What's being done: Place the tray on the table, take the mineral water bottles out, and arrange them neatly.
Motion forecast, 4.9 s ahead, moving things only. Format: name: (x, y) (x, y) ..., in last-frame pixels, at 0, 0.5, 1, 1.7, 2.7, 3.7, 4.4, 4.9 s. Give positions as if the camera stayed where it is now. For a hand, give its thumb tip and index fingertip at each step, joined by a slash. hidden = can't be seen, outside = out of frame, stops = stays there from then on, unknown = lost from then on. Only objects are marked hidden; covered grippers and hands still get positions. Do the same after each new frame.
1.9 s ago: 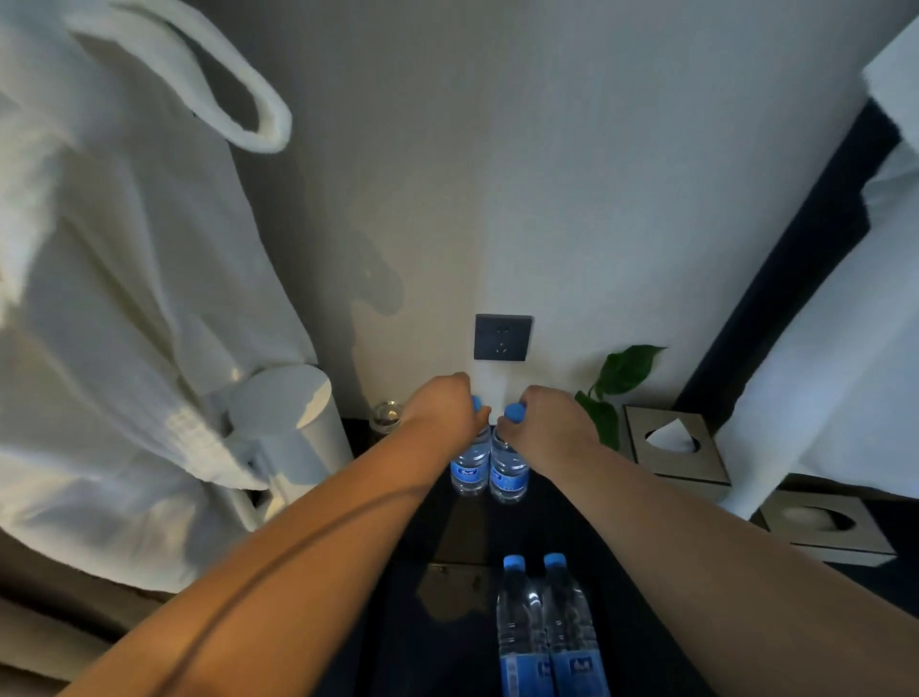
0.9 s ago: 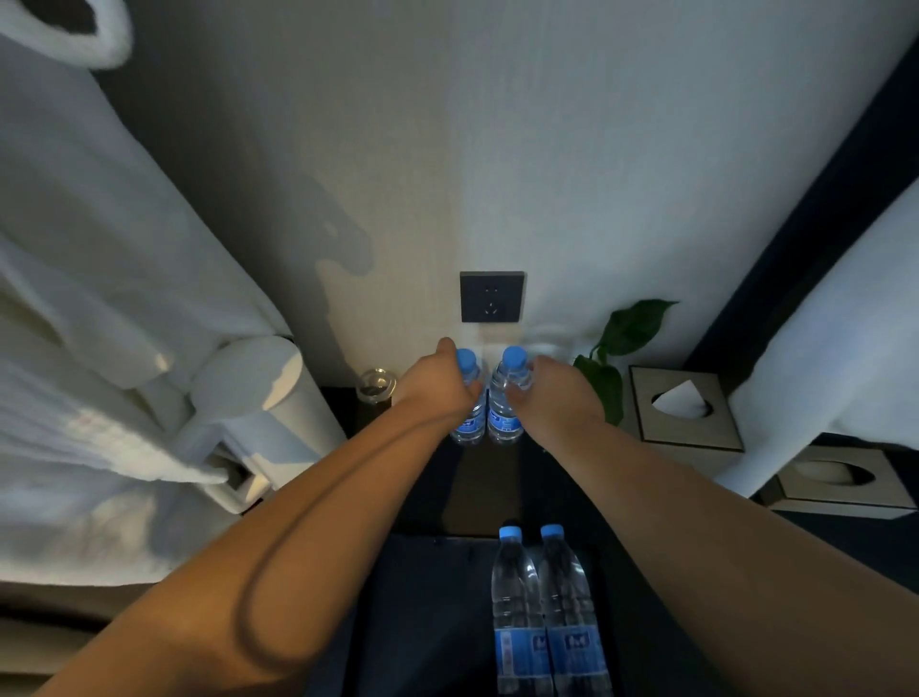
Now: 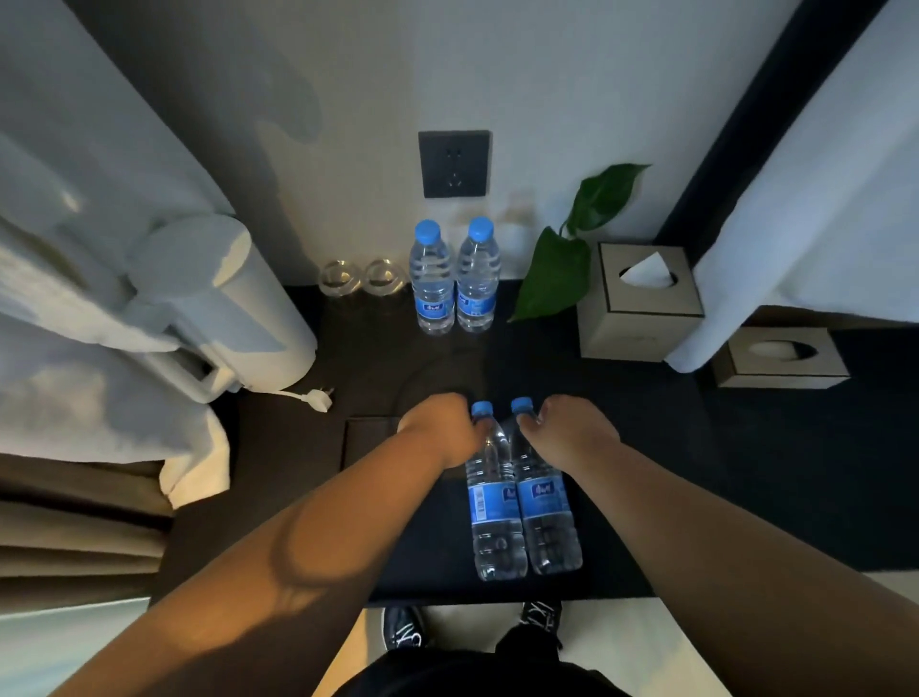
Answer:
water bottle with blue cap and label: (478, 277) (478, 277) (478, 277) (478, 277) (478, 277) (472, 275) (470, 257) (471, 259)
water bottle with blue cap and label: (492, 492) (495, 496) (496, 503) (452, 432) (441, 366) (438, 343) stops
water bottle with blue cap and label: (541, 487) (542, 490) (548, 495) (505, 429) (487, 363) (486, 340) stops
left hand: (491, 415)/(464, 426) (499, 414)/(484, 438) (493, 406)/(470, 422) (463, 379)/(430, 383) (452, 328)/(431, 327) (431, 233)/(418, 203) (437, 217)/(430, 203) (437, 223)/(429, 211)
right hand: (521, 413)/(540, 428) (508, 413)/(534, 432) (509, 414)/(529, 424) (485, 379)/(506, 379) (480, 321)/(493, 315) (469, 237)/(487, 218) (466, 212)/(476, 207) (467, 215)/(474, 209)

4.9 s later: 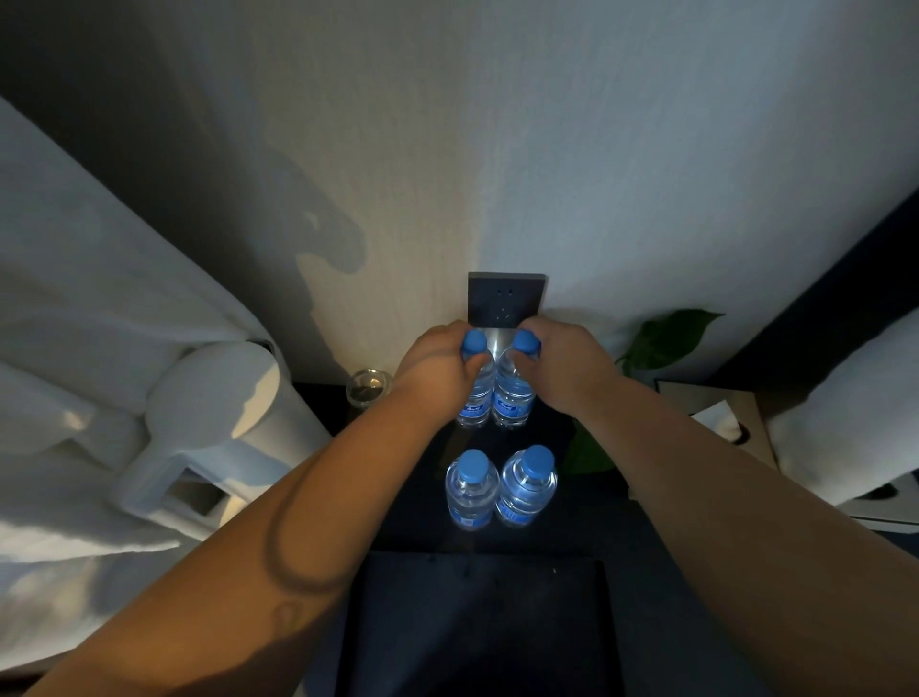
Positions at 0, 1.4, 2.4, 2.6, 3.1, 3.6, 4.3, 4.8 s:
left hand: (480, 355)/(471, 339) (479, 352)/(473, 334) (480, 408)/(466, 436) (492, 466)/(480, 444) (489, 469)/(474, 444) (462, 469)/(474, 440) (470, 459)/(476, 431) (485, 456)/(468, 438)
right hand: (514, 350)/(521, 342) (515, 352)/(528, 339) (514, 422)/(537, 421) (515, 461)/(542, 439) (539, 472)/(527, 431) (530, 470)/(525, 427) (538, 468)/(536, 449) (523, 469)/(532, 434)

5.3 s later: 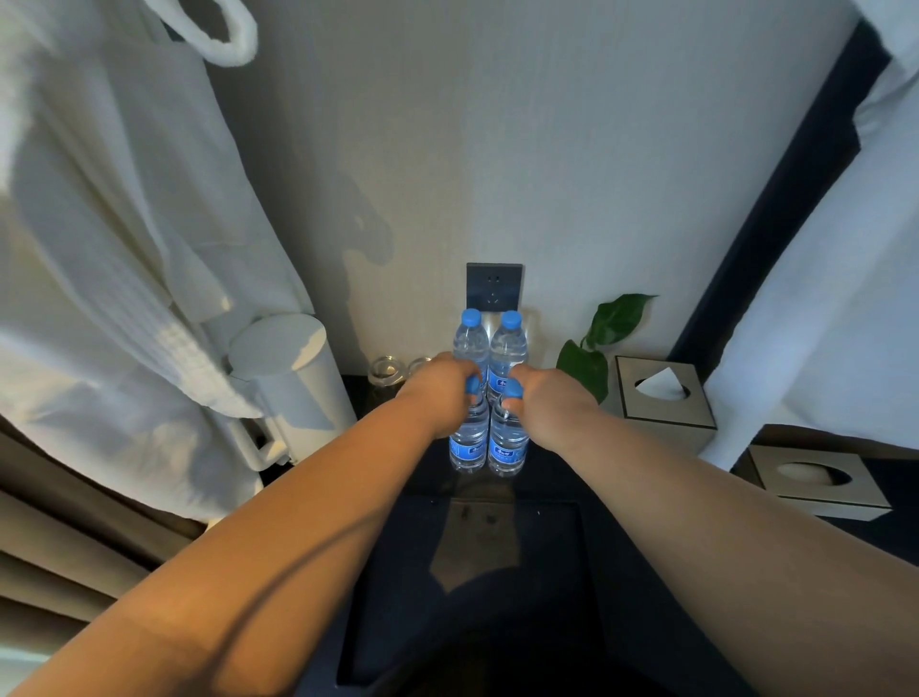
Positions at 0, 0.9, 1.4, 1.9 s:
water bottle with blue cap and label: (470, 431) (469, 430) (468, 412) (467, 395)
water bottle with blue cap and label: (507, 434) (506, 432) (503, 416) (502, 398)
left hand: (467, 395)/(477, 375) (472, 390)/(466, 379) (468, 374)/(464, 362) (469, 354)/(466, 341)
right hand: (506, 396)/(510, 373) (508, 394)/(514, 380) (508, 378)/(511, 366) (507, 357)/(506, 341)

